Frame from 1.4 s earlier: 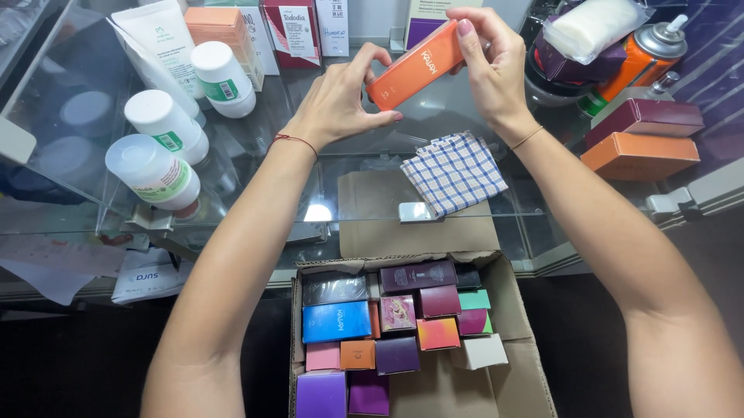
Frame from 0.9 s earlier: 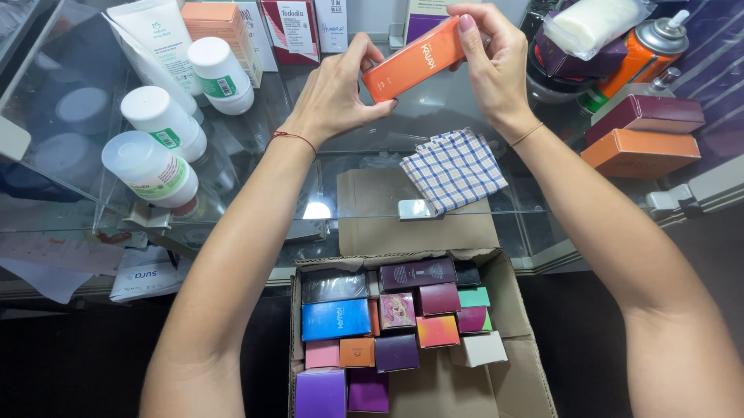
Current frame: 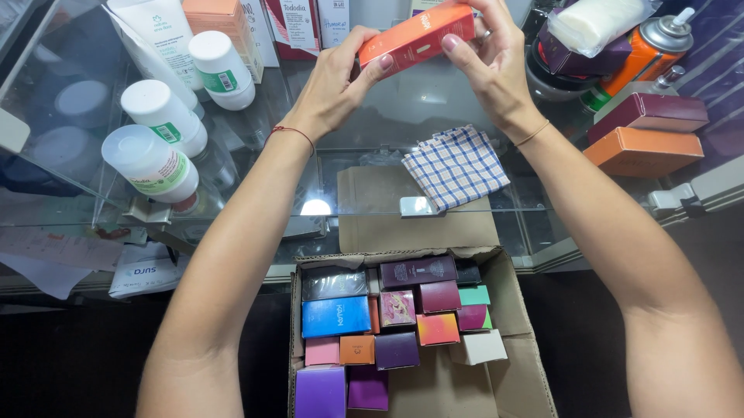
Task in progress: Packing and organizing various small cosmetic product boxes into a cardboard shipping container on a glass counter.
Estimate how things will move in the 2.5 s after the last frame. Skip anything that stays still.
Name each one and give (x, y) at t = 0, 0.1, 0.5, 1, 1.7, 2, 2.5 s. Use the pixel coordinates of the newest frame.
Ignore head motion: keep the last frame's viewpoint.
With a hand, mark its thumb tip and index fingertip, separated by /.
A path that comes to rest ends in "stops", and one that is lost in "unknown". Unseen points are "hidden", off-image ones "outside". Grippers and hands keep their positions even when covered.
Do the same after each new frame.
orange-red Kaiak perfume box: (416, 38) (412, 38) (414, 50) (416, 55) (409, 59) (401, 71) (480, 156)
left hand: (388, 60)/(385, 47) (380, 51)/(385, 50) (377, 47)/(369, 94) (404, 83)/(381, 86) (385, 57)/(376, 77) (373, 48)/(361, 85) (354, 38)/(360, 95)
right hand: (448, 38)/(451, 3) (442, 53)/(452, 1) (436, 58)/(445, 11) (448, 36)/(441, 23) (416, 70)/(441, 11) (402, 89)/(410, 37) (474, 170)/(493, 132)

